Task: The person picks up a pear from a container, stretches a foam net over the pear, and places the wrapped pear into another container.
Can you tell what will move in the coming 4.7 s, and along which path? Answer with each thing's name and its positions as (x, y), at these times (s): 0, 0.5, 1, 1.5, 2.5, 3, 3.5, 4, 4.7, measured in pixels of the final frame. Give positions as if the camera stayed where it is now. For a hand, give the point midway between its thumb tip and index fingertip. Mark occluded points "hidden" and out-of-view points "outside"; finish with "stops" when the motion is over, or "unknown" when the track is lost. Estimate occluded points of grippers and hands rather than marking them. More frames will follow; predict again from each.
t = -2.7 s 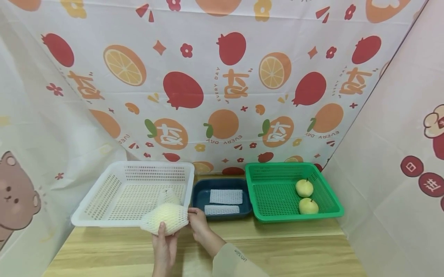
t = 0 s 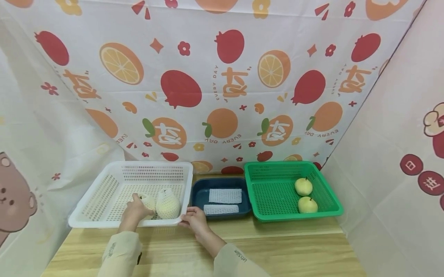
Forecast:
left hand: (131, 204) (130, 200) (129, 196) (132, 192) (223, 213) (242, 212) (249, 212) stops
right hand: (170, 215) (170, 214) (171, 214) (188, 221) (253, 210) (262, 209) (276, 200) (292, 195) (294, 202)

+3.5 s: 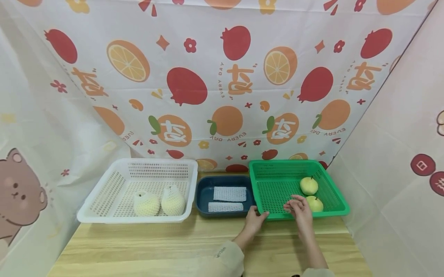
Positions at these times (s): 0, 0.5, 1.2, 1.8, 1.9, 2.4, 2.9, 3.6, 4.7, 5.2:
yellow pear: (314, 205) (314, 205) (311, 204) (310, 203) (310, 203) (308, 202) (301, 200) (285, 199) (237, 234) (232, 238)
left hand: (253, 210) (252, 207) (252, 209) (252, 209) (252, 209) (252, 209) (252, 209) (249, 212) (227, 235) (221, 239)
right hand: (281, 199) (297, 194) (299, 201) (296, 201) (296, 201) (295, 202) (286, 200) (270, 198) (222, 232) (220, 235)

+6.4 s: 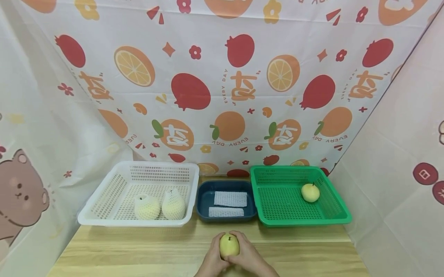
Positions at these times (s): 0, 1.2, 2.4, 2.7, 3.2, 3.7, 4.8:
left hand: (216, 251) (211, 245) (191, 215) stops
right hand: (215, 247) (213, 241) (225, 221) (224, 211) stops

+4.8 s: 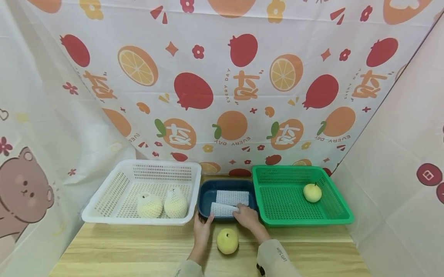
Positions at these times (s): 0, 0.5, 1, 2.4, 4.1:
white foam net sleeve: (226, 210) (226, 200) (226, 202) (233, 226) (237, 229)
left hand: (193, 212) (193, 213) (193, 217) (210, 225) (216, 221)
right hand: (224, 211) (224, 205) (224, 209) (219, 220) unknown

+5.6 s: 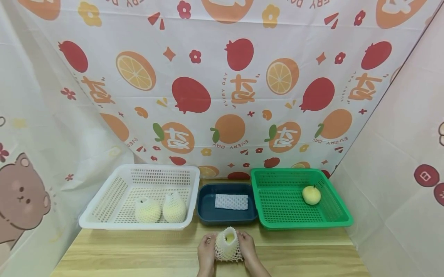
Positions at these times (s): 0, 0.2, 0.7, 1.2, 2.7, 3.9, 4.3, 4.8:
yellow pear: (228, 244) (228, 244) (226, 244) (226, 245) (229, 245) (228, 240) (227, 223) (229, 214)
white foam net sleeve: (228, 245) (228, 245) (227, 247) (227, 248) (229, 247) (228, 241) (227, 225) (229, 216)
left hand: (204, 236) (203, 237) (201, 240) (202, 241) (216, 247) (215, 243) (211, 224) (212, 211)
right hand: (224, 235) (224, 236) (225, 237) (226, 238) (226, 240) (225, 238) (227, 225) (228, 216)

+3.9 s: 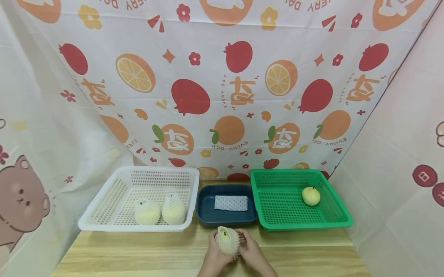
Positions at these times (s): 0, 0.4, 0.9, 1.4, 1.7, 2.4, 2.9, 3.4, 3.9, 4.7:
yellow pear: (228, 241) (226, 224) (229, 214) (231, 212) (232, 212) (232, 212) (229, 213) (226, 215) (228, 219) (233, 226)
white foam net sleeve: (228, 242) (227, 226) (229, 217) (232, 215) (232, 214) (233, 215) (231, 215) (226, 216) (229, 220) (234, 226)
left hand: (215, 244) (211, 225) (212, 212) (211, 212) (212, 213) (213, 217) (212, 214) (208, 214) (212, 219) (221, 229)
right hand: (225, 239) (227, 226) (227, 217) (231, 215) (231, 215) (231, 215) (229, 216) (232, 215) (232, 214) (225, 221)

